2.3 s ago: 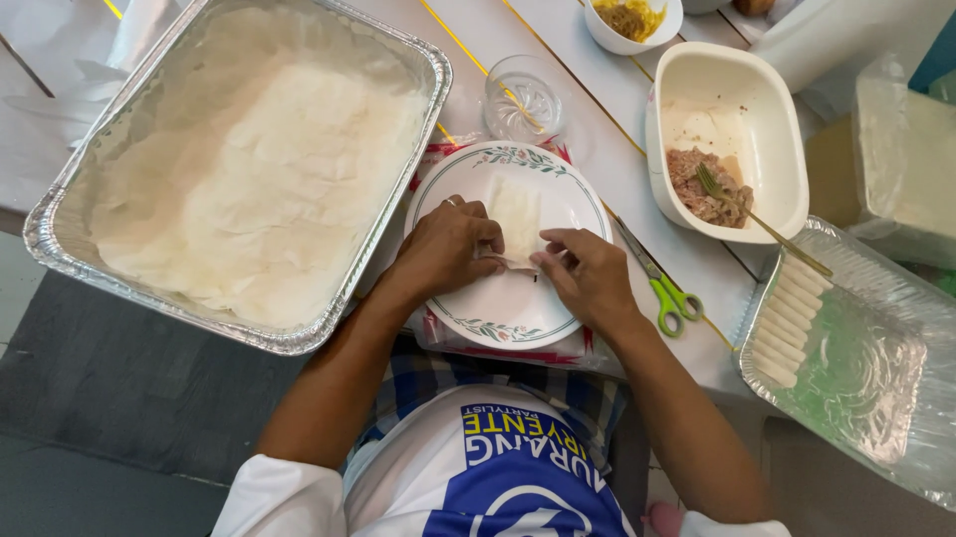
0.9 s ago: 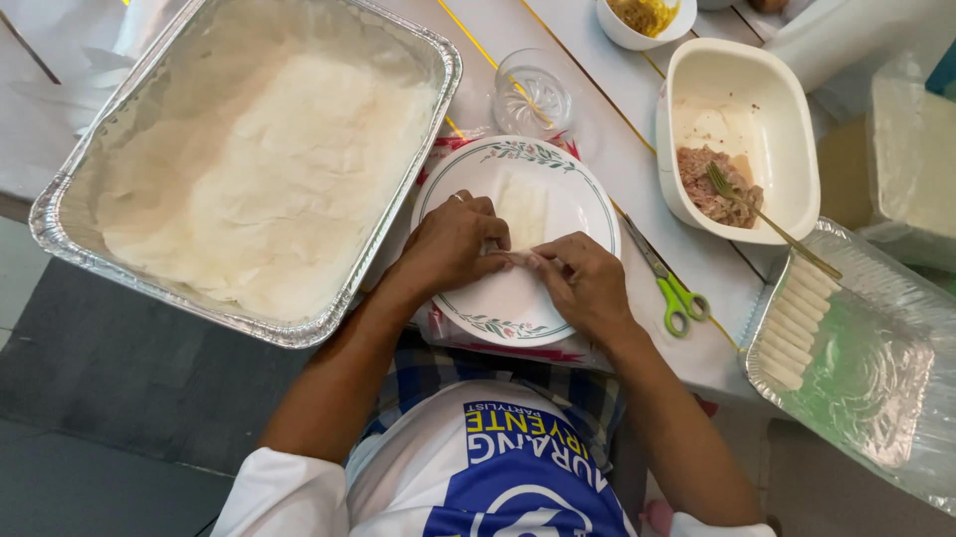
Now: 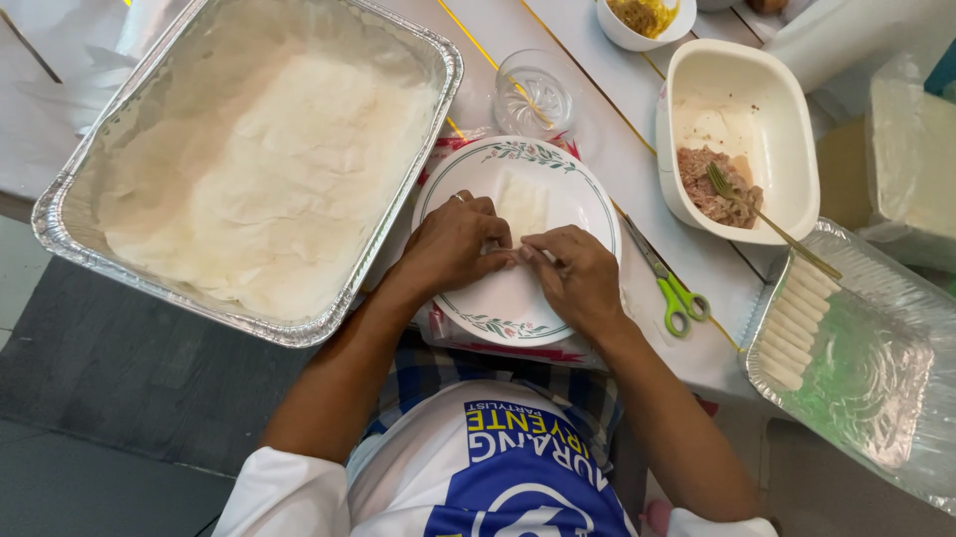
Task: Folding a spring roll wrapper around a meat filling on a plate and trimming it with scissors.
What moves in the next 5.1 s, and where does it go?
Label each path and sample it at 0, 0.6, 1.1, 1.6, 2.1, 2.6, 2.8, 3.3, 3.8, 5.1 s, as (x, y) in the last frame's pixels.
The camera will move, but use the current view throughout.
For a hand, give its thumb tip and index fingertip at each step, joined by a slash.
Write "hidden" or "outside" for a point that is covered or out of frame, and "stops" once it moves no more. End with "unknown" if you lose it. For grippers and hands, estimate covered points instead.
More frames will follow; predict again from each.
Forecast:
right hand: (528, 246)/(523, 239) (538, 259)/(532, 246) (546, 271)/(553, 245) (537, 262)/(532, 252) (553, 247)/(547, 236) (676, 315)/(680, 305) (675, 325)/(679, 314) (676, 313)/(689, 302) (676, 315)/(693, 296) (688, 329)/(701, 302)

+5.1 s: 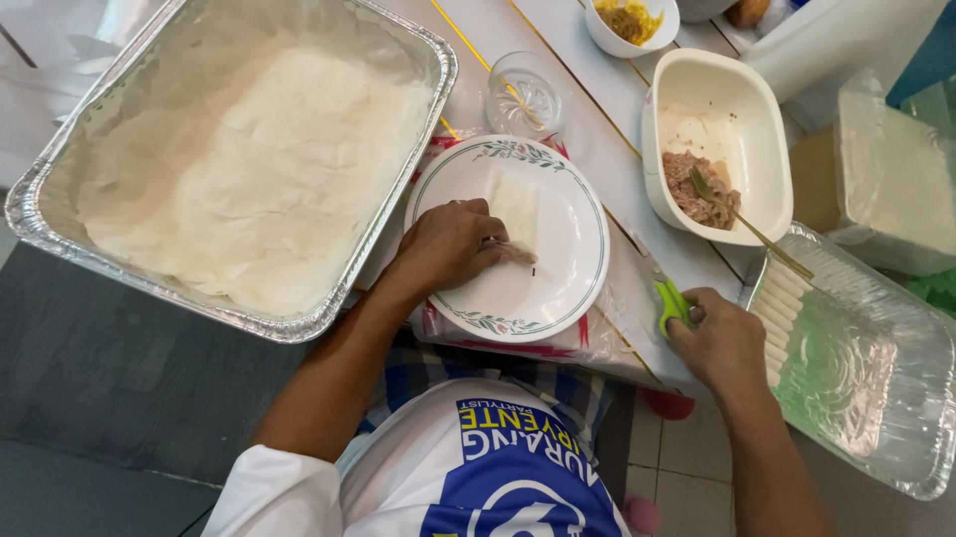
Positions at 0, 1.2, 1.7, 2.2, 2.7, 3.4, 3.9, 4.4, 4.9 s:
green-handled scissors: (663, 288) (573, 276) stops
right hand: (672, 325)/(685, 299) (595, 317)/(594, 279) (600, 312)/(593, 275) (603, 314)/(595, 276) stops

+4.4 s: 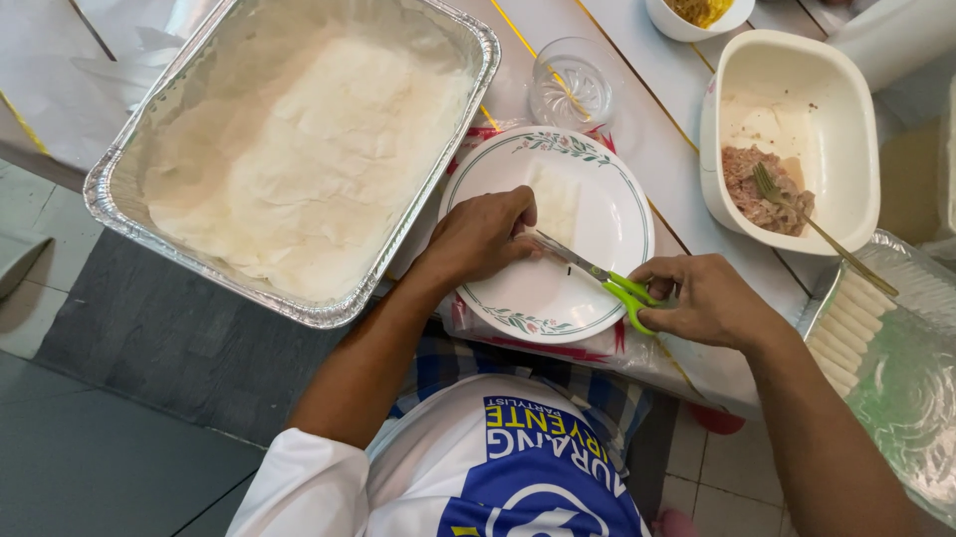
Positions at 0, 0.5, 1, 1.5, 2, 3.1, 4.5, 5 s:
green-handled scissors: (609, 280) (609, 281) (605, 279) (606, 281) (602, 279) (596, 276) (698, 300) (702, 301)
left hand: (531, 249)/(530, 226) (529, 251)/(532, 224) (532, 257)/(535, 224) (534, 258)/(535, 224) (534, 257)/(530, 225) (532, 259)/(531, 221) (536, 259)/(542, 244) (531, 260)/(536, 239)
right hand: (642, 323)/(633, 286) (643, 319)/(627, 283) (640, 317)/(627, 280) (638, 317)/(627, 284) (637, 317)/(624, 287) (630, 312)/(615, 277) (706, 347)/(716, 341) (585, 265)/(569, 235)

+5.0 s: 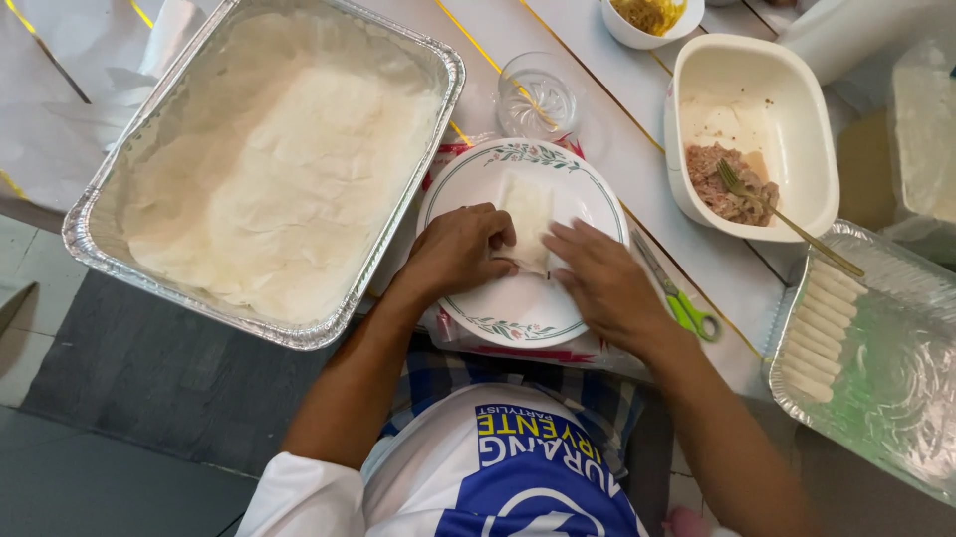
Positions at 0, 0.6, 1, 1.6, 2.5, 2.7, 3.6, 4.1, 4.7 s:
right hand: (560, 269)/(541, 241) (561, 276)/(552, 264) (547, 263)/(535, 254) (556, 266)/(552, 263) (546, 292)/(545, 255) (532, 268)/(529, 259) (602, 332)/(609, 316) (602, 278)/(596, 263) (534, 268)/(533, 256)

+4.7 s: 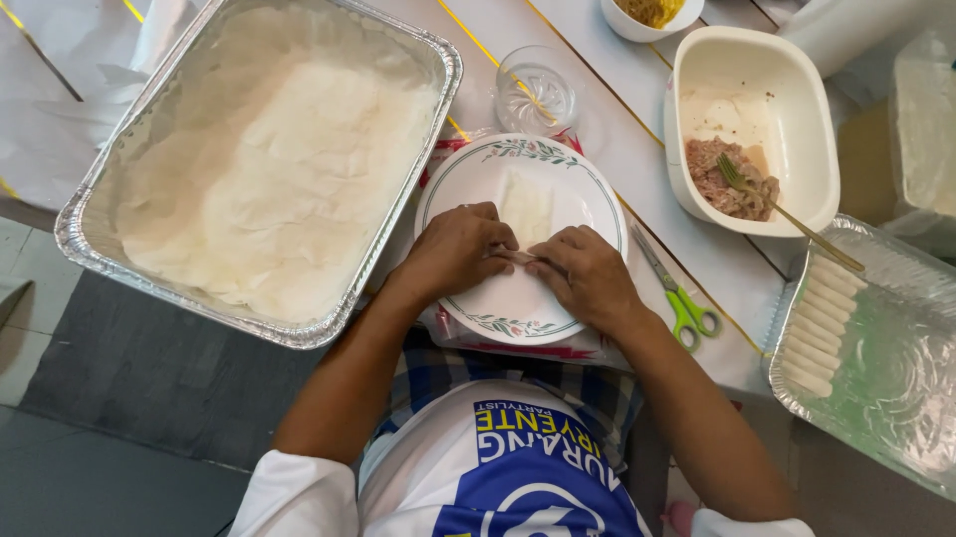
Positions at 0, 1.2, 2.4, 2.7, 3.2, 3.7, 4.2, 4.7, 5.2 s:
left hand: (504, 266)/(510, 256) (501, 243)/(506, 234) (504, 254)/(506, 242) (505, 251)/(508, 235) (510, 253)/(514, 243) (513, 242)/(511, 239) stops
right hand: (535, 264)/(534, 252) (551, 240)/(544, 232) (536, 255)/(533, 242) (535, 251)/(533, 241) (533, 251)/(531, 238) (544, 249)/(538, 237) (535, 247)/(532, 235) (548, 254)/(551, 230) (553, 258)/(565, 229)

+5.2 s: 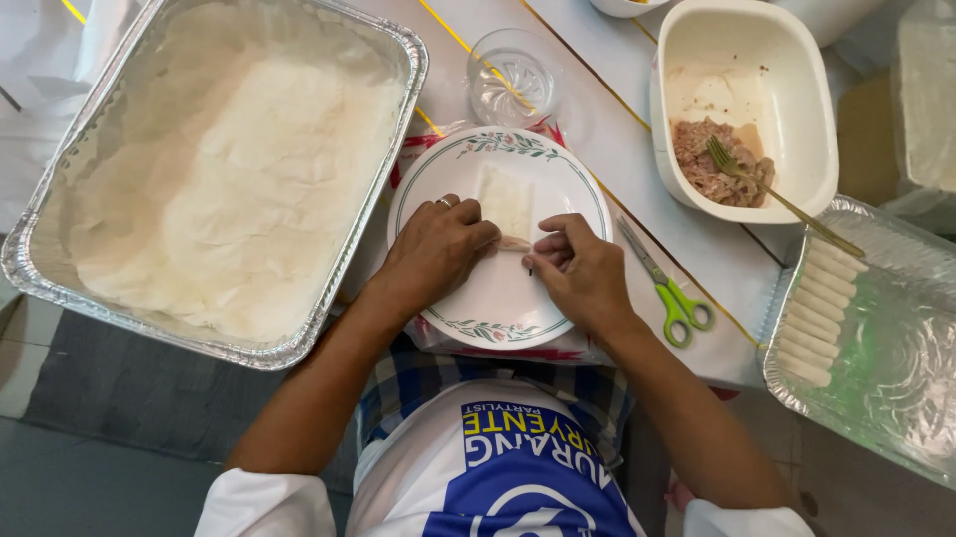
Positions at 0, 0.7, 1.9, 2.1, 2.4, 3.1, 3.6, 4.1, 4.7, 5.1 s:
left hand: (492, 244)/(494, 238) (491, 243)/(493, 237) (488, 233)/(491, 230) (489, 234)/(487, 230) (481, 240)/(484, 230) (479, 233)/(480, 230) (481, 236)/(485, 222) (476, 231)/(479, 228) (481, 232)/(487, 227) (484, 226)/(487, 230)
right hand: (533, 259)/(543, 228) (524, 252)/(524, 234) (518, 237)/(511, 233) (510, 240)/(509, 232) (513, 241)/(513, 231) (513, 237)/(513, 224) (508, 237)/(507, 223) (514, 241)/(511, 231) (520, 235)/(519, 226) (514, 234)/(511, 224)

